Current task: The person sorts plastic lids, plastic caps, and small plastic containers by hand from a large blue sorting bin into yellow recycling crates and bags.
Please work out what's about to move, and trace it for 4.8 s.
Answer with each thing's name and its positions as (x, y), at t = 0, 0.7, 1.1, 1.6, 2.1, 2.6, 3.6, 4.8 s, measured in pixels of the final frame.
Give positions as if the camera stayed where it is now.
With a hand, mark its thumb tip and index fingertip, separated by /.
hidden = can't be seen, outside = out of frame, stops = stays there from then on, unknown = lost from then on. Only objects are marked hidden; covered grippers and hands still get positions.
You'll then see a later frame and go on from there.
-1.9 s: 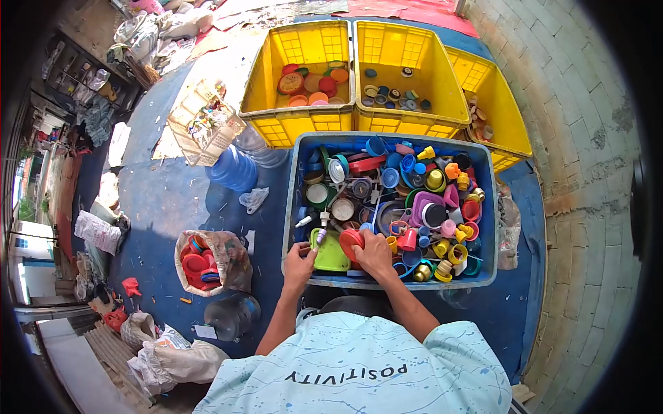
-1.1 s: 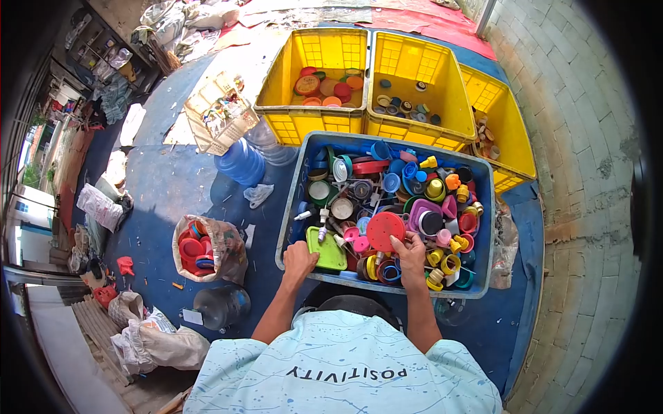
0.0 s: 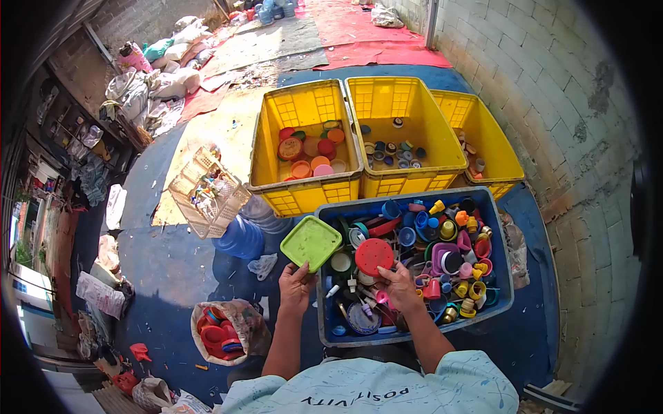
lime green square lid: (311, 243) (307, 153) stops
red round lid: (374, 257) (314, 146) hidden hidden hidden hidden hidden hidden
blue flip-top cap: hidden hidden hidden hidden hidden hidden (453, 274) (443, 130)
pale blue cap: (394, 283) (394, 283) (394, 283) (394, 283) (394, 283) (394, 283) (394, 282) (428, 130)
left hand: (304, 263)/(301, 260) (275, 167)/(281, 171) (283, 250)/(289, 250) (315, 235)/(321, 237) (414, 303)/(413, 302) (416, 296)/(416, 295) (403, 287)/(383, 273) (419, 130)/(419, 138)
right hand: (381, 267)/(384, 260) (324, 168)/(339, 167) (337, 263)/(344, 258) (378, 275)/(380, 268) (483, 271)/(482, 265) (471, 277)/(471, 268) (460, 277)/(459, 276) (464, 147)/(461, 146)

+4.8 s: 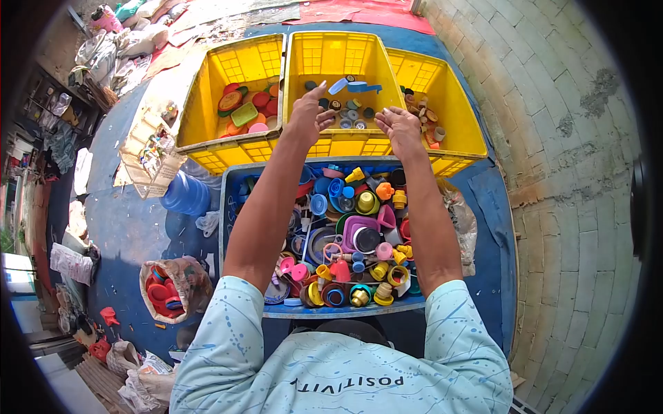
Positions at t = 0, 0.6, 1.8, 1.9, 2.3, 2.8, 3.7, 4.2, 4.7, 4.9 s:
yellow and gold cap: hidden (415, 218) (426, 224) (430, 245) (441, 277) (441, 275) (453, 250) (498, 124) hidden hidden
orange cap: (385, 190) (385, 190) (385, 190) (385, 190) (386, 191) (369, 229) (406, 236) (484, 119) hidden hidden
left hand: (320, 86)/(326, 95) (305, 246)/(310, 255) (339, 228)/(338, 230) (351, 218)/(347, 217) (399, 201)/(389, 178) (375, 230)/(371, 222) (414, 237)/(410, 233) (478, 130)/(469, 132) (406, 207)/(399, 204) (378, 246)/(370, 242)
right hand: (386, 108)/(386, 107) (410, 251)/(411, 246) (419, 232)/(431, 214) (428, 249)/(430, 235) (446, 277)/(436, 269) (451, 274)/(445, 263) (455, 252)/(449, 247) (503, 150)/(497, 146) (463, 238)/(458, 235) (456, 257)/(455, 253)

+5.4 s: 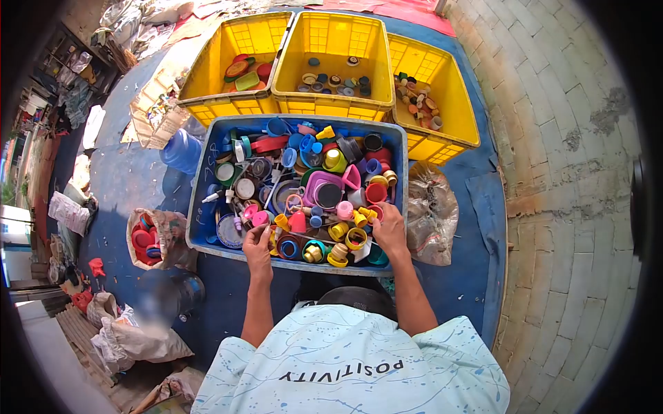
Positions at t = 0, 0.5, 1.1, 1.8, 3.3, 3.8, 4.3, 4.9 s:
black round cap: (328, 196) (328, 196) (328, 196) (327, 194) (337, 225) (337, 225) (337, 225) hidden
white and grey round lid: hidden hidden hidden hidden (327, 217) (296, 210) (284, 218) (266, 233)
left hand: (268, 227)/(267, 226) (278, 234)/(278, 231) (292, 228)/(291, 225) (290, 226)/(288, 223) (320, 216)/(315, 207) (293, 214)/(294, 205) (277, 221)/(279, 215) (261, 237)/(262, 233)
right hand: (376, 218)/(379, 204) (374, 220)/(378, 205) (373, 197)/(380, 186) (321, 206)/(337, 181) (377, 210)/(380, 202) (383, 254)/(378, 251) (333, 255)/(326, 248) (321, 246)/(321, 240)

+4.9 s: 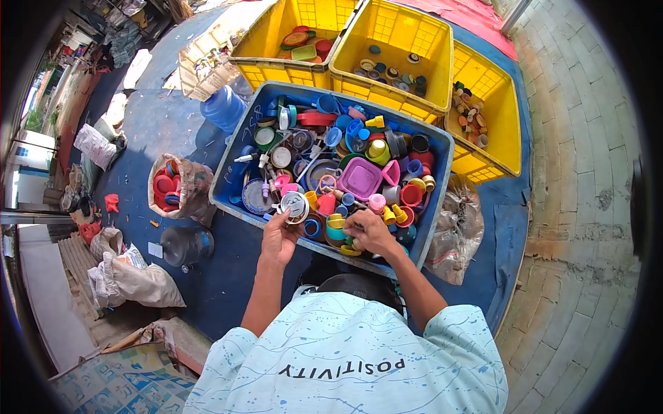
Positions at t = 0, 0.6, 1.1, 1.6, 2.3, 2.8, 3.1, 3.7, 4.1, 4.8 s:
white and grey round lid: (294, 207) (353, 217) (378, 233) (345, 193) (346, 94) hidden hidden hidden hidden hidden
teal cap: (337, 229) (368, 208) (375, 216) (384, 204) (402, 147) (419, 87) stops
purple square lid: (359, 179) (359, 179) (359, 179) (359, 179) (359, 179) (359, 179) (359, 179) (355, 179) (359, 182) (412, 209)
left hand: (288, 210)/(290, 205) (351, 213)/(356, 204) (373, 224)/(376, 217) (339, 189)/(343, 183) (329, 81)/(349, 90) (262, 110)/(268, 119) (248, 170)/(253, 177) (255, 183)/(261, 185) (246, 179)/(250, 180) (344, 159)/(339, 150)
right hand: (346, 234)/(347, 228) (380, 224)/(384, 211) (396, 239)/(395, 204) (389, 203)/(399, 189) (383, 117)/(379, 110) (387, 165)/(397, 158) (364, 190)/(366, 178) (357, 170)/(354, 158) (363, 171)/(360, 162) (412, 226)/(420, 231)

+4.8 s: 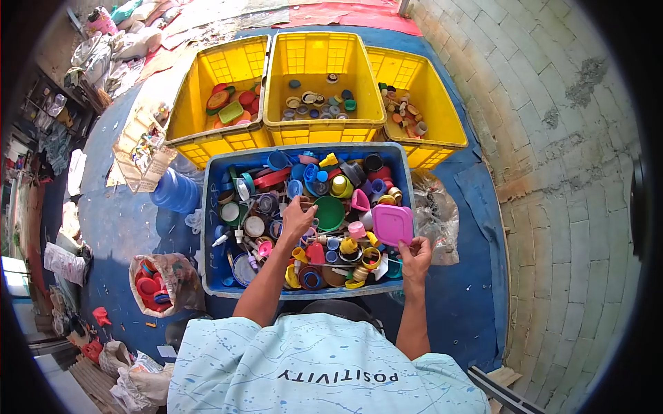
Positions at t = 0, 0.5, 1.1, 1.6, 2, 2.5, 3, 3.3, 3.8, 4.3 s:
purple square lid: (393, 226) (385, 218) (298, 211) (174, 285) (160, 249) (181, 178) (164, 163) (179, 137) (226, 93) hidden
dark green round lid: (328, 213) (319, 216) (204, 268) (157, 321) (151, 286) (135, 209) (141, 169) (159, 137) (205, 86) hidden
left hand: (315, 207)/(306, 200) (312, 217)/(308, 212) (191, 295)/(189, 292) (140, 342)/(141, 340) (128, 299)/(129, 297) (109, 210)/(112, 209) (110, 165)/(113, 165) (121, 130)/(125, 129) (167, 71)/(171, 73) (167, 84)/(172, 88)
right hand: (401, 241)/(409, 242) (398, 233)/(404, 233) (280, 247)/(284, 236) (150, 312)/(151, 307) (135, 264)/(136, 262) (146, 180)/(150, 179) (126, 159)/(130, 158) (134, 129)/(139, 128) (181, 76)/(186, 76) (188, 95)/(198, 97)

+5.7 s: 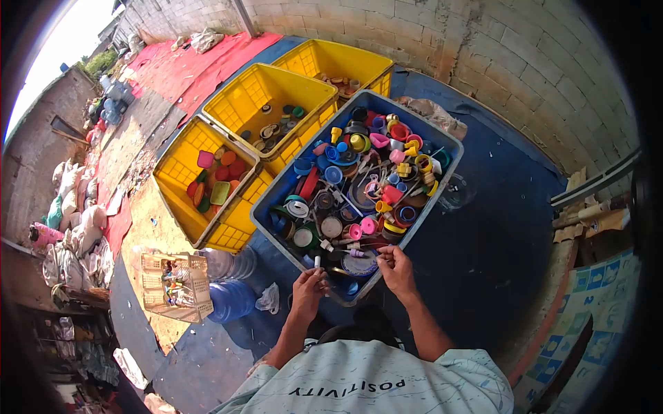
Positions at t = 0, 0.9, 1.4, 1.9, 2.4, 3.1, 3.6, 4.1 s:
white round lid: (297, 208) (297, 210) (339, 211) (394, 174) (372, 163) hidden hidden hidden
blue round cap: (302, 167) (302, 167) (302, 167) (301, 171) (330, 178) hidden hidden hidden
left hand: (317, 272)/(320, 271) (268, 274)/(270, 273) (281, 197)/(284, 199) (298, 175)/(295, 180) (328, 178)/(326, 183) (303, 190)/(305, 193) (334, 226)/(335, 226) (344, 246)/(344, 247)
right hand: (379, 259)/(381, 252) (298, 212)/(305, 202) (347, 206)/(344, 207) (405, 164)/(400, 167) (383, 158)/(378, 159) (383, 164)/(380, 163) (350, 206)/(353, 195) (367, 198)/(366, 189)

